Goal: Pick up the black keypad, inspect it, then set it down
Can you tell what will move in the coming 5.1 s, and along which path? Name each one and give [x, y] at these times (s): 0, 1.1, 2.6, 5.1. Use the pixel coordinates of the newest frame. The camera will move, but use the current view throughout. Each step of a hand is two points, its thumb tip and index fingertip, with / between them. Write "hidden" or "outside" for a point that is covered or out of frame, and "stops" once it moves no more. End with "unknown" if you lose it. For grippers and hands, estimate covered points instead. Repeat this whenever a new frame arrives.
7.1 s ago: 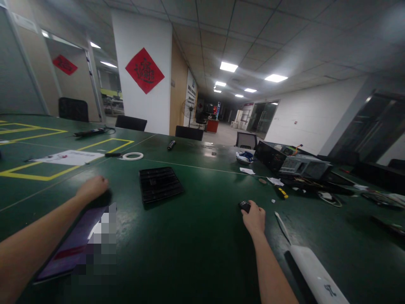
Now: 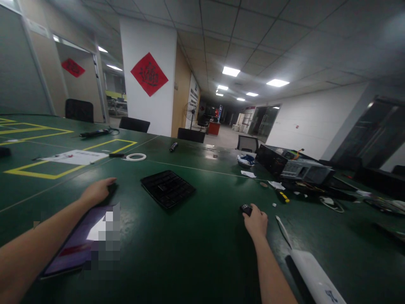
black keypad: [168, 188] [171, 187] [216, 220] [216, 220]
left hand: [107, 188]/[115, 178] [168, 190]/[163, 189] [193, 203]/[193, 202] [203, 214]/[201, 217]
right hand: [247, 213]/[252, 205] [246, 213]/[251, 204] [216, 219]/[210, 211] [218, 218]/[214, 214]

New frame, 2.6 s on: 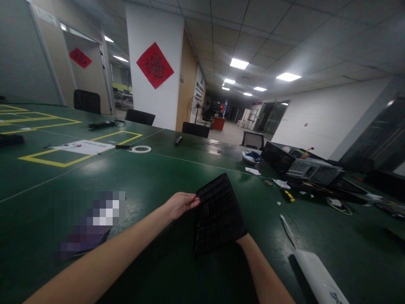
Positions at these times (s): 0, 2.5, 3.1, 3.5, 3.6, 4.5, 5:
black keypad: [219, 215] [219, 215] [219, 214] [219, 216] [217, 217] [173, 185] [173, 185]
left hand: [197, 197]/[196, 197] [206, 208]/[205, 211] [201, 197]/[201, 201] [209, 218]/[206, 208] [207, 215]/[204, 205] [139, 169]/[142, 165] [119, 177]/[117, 177]

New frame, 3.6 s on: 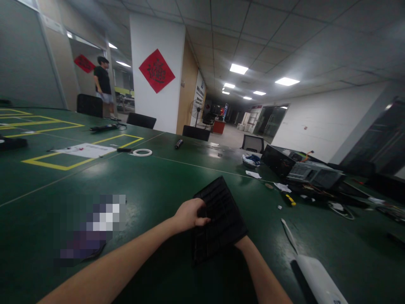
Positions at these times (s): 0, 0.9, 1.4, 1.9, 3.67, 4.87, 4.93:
black keypad: [218, 220] [174, 188] [174, 188] [174, 188] [220, 219] stops
left hand: [208, 218]/[205, 209] [141, 172]/[143, 168] [121, 180]/[119, 180] [156, 168]/[156, 171] [204, 210]/[204, 202] [202, 215]/[206, 215] [202, 215]/[205, 217]
right hand: [219, 221]/[217, 209] [252, 214]/[257, 206] stops

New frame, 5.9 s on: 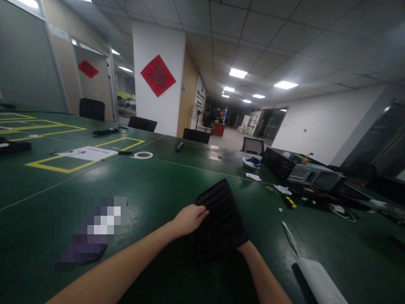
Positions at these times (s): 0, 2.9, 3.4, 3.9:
black keypad: [220, 221] [220, 221] [220, 221] [212, 201]
left hand: [208, 213]/[202, 220] [203, 218]/[207, 218] [207, 214]/[207, 210] [199, 202]/[197, 199]

